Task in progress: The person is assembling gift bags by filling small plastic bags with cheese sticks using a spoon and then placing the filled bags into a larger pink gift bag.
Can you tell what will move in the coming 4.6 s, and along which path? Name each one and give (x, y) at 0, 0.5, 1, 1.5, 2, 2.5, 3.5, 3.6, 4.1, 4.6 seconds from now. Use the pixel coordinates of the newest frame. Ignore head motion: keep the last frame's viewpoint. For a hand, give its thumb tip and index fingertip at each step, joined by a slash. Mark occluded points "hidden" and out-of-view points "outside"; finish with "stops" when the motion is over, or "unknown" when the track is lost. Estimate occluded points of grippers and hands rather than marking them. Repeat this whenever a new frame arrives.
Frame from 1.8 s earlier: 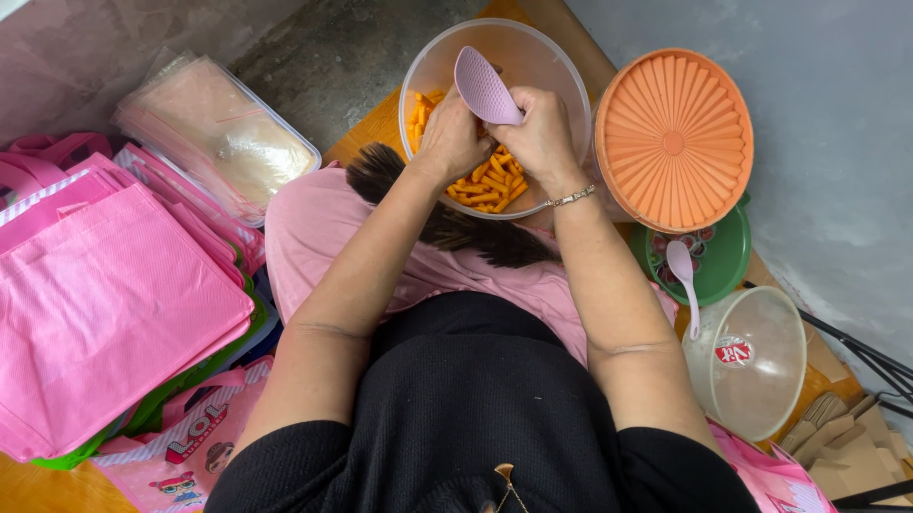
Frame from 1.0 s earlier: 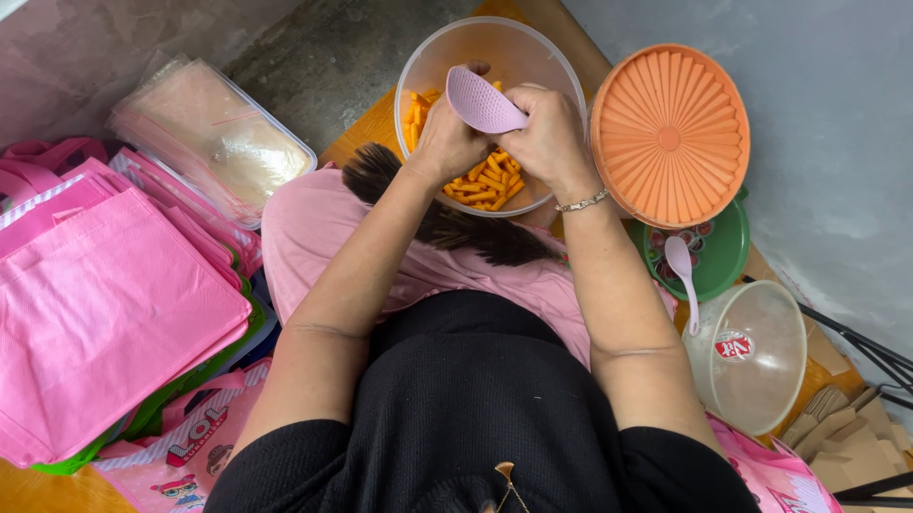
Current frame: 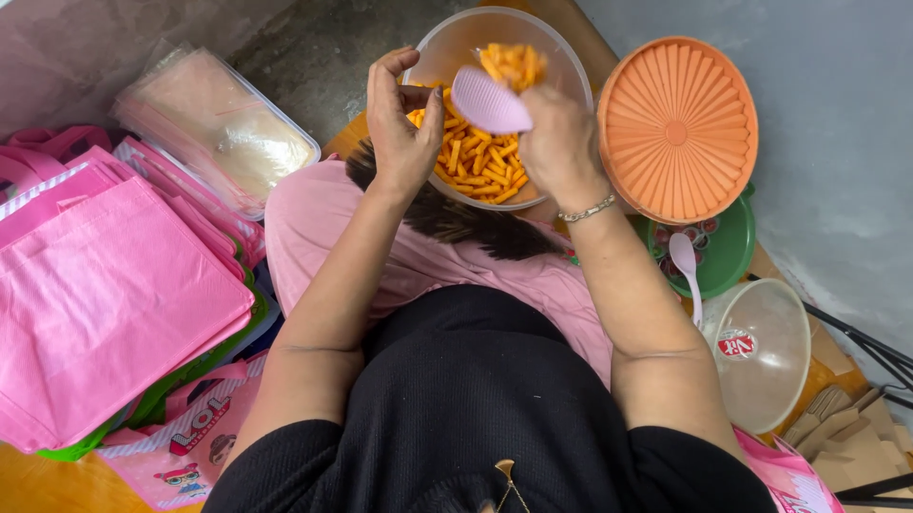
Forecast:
lilac textured rice paddle spoon: (494, 103) (518, 78) (528, 22) (480, 96) (479, 154) (472, 134) (578, 21) (556, 40) (505, 76) (533, 113)
small clear bag of cheese sticks: (511, 67) (503, 109) (443, 117) (373, 122) (370, 118) (354, 134) (509, 86) (507, 90) (464, 81) (451, 80)
left hand: (432, 94)/(412, 57) (513, 169)/(470, 72) (475, 151)/(437, 88) (420, 151)/(371, 86) (424, 143)/(371, 82) (405, 146)/(363, 101) (532, 101)/(501, 49) (531, 104)/(500, 53) (492, 92)/(444, 48) (478, 90)/(430, 58)
right hand: (533, 117)/(522, 119) (548, 117)/(523, 106) (510, 70)/(529, 71) (496, 94)/(492, 94) (497, 148)/(487, 153) (492, 134)/(480, 130) (619, 44)/(605, 22) (601, 53)/(592, 25) (510, 87)/(519, 65) (475, 121)/(480, 127)

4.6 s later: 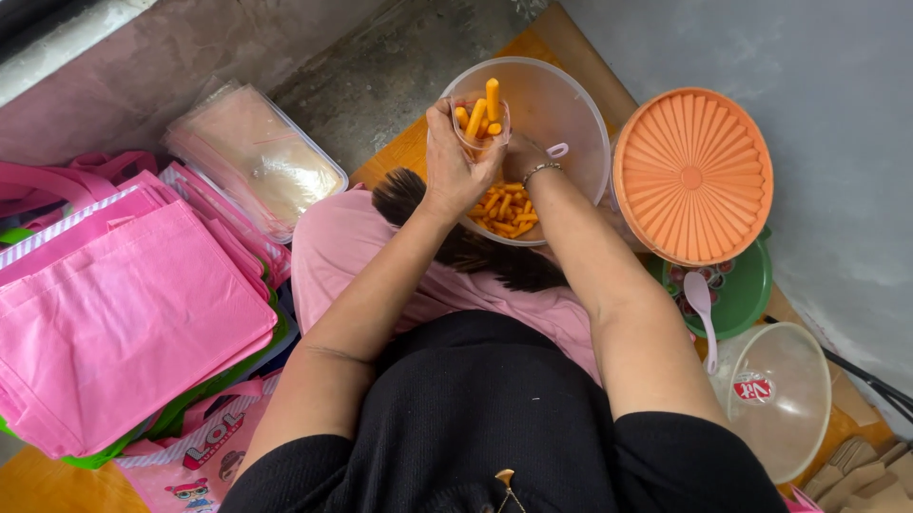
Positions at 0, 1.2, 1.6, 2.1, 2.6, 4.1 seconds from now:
lilac textured rice paddle spoon: (555, 150) (565, 117) (597, 45) (553, 90) (548, 97) (588, 169)
small clear bag of cheese sticks: (481, 121) (464, 101) (536, 111) (533, 116) (521, 118) (550, 181)
left hand: (505, 131)/(462, 101) (496, 110)/(442, 71) (553, 130)/(514, 84) (548, 140)/(512, 97) (543, 134)/(503, 94) (529, 201)/(530, 119)
right hand: (499, 155)/(503, 161) (595, 115)/(574, 109) (642, 61)/(616, 41) (590, 120)/(574, 82) (574, 149)/(564, 107) (567, 192)/(566, 171)

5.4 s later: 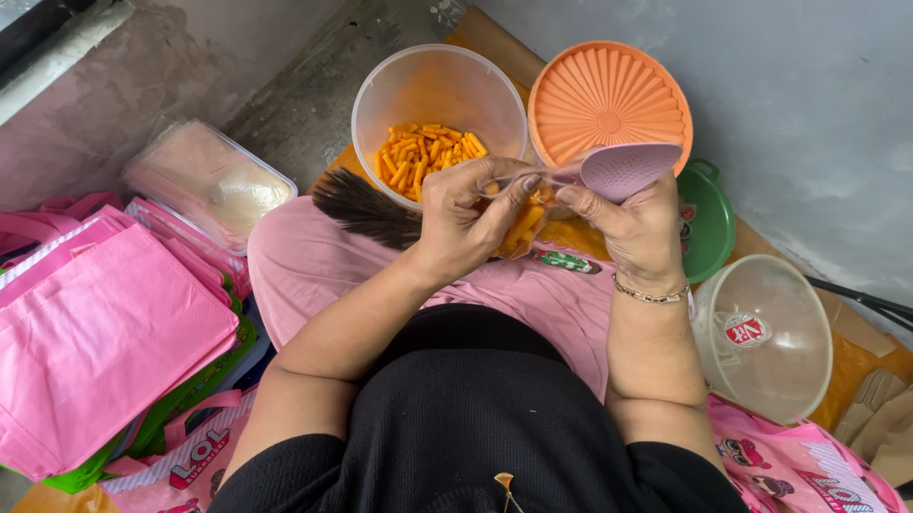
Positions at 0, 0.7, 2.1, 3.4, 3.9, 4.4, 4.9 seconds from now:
lilac textured rice paddle spoon: (622, 170) (637, 209) (603, 263) (577, 265) (572, 267) (581, 286) (609, 283)
small clear bag of cheese sticks: (522, 217) (536, 247) (532, 262) (513, 263) (509, 265) (511, 269) (523, 272)
left hand: (533, 182)/(537, 176) (554, 217)/(555, 206) (551, 244)/(550, 241) (536, 234)/(526, 241) (530, 240)/(520, 242) (542, 256)/(534, 255) (539, 252)/(538, 252)
right hand: (551, 187)/(565, 172) (561, 224)/(574, 209) (564, 241)/(574, 242) (541, 252)/(551, 246) (540, 256)/(548, 251) (545, 262)/(556, 255) (561, 266)/(566, 264)

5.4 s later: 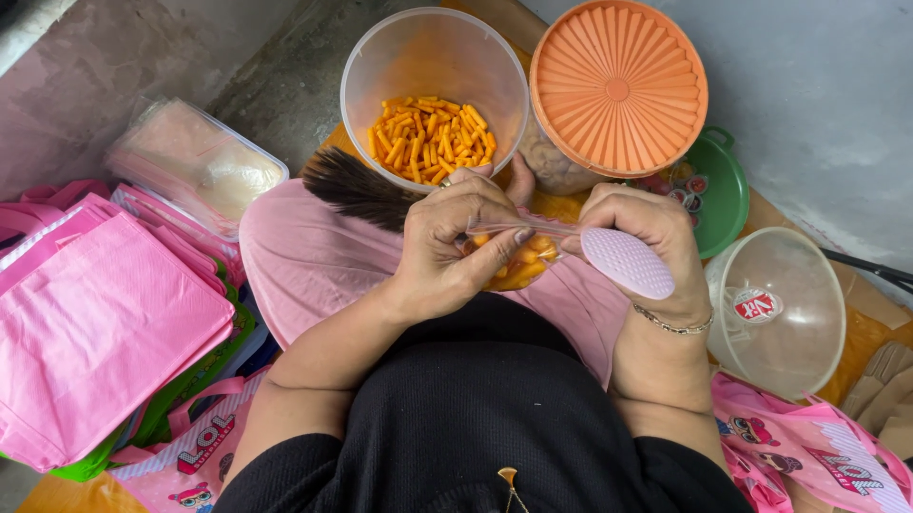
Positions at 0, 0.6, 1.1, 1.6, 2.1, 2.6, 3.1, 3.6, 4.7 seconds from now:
lilac textured rice paddle spoon: (625, 261) (654, 247) (605, 262) (586, 251) (568, 251) (581, 235) (616, 217) (793, 122) (699, 153)
small clear bag of cheese sticks: (516, 256) (522, 259) (528, 258) (523, 254) (511, 254) (516, 257) (517, 256) (642, 136) (622, 106)
round orange ribbed lid: (618, 88) (618, 88) (618, 88) (618, 88) (618, 88) (618, 88) (618, 88) (618, 88) (572, 72)
left hand: (528, 232)/(527, 232) (537, 231)/(530, 233) (535, 238)/(536, 228) (530, 227)/(529, 230) (531, 232)/(525, 235) (516, 216)/(512, 233) (503, 201)/(502, 220) (534, 136)/(536, 121) (486, 123)/(473, 78)
right hand: (566, 249)/(577, 251) (577, 239)/(585, 240) (560, 250)/(569, 242) (545, 248)/(549, 234) (530, 242)/(545, 235) (537, 241)/(552, 238) (558, 214)/(581, 249) (743, 112)/(728, 122) (650, 155)/(662, 142)

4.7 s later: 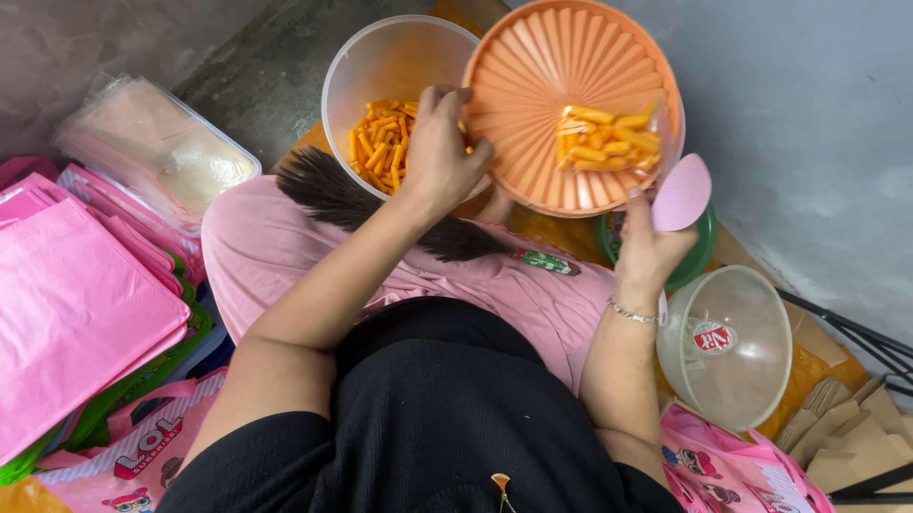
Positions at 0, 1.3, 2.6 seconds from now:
lilac textured rice paddle spoon: (680, 195) (513, 178) (522, 251)
small clear bag of cheese sticks: (611, 138) (471, 141) (450, 148)
round orange ribbed lid: (571, 107) (423, 111) (403, 126)
left hand: (476, 142)/(467, 94) (437, 157)/(398, 97) (175, 223)/(155, 217)
right hand: (633, 192)/(646, 180) (493, 187)/(520, 156) (503, 267)/(502, 254)

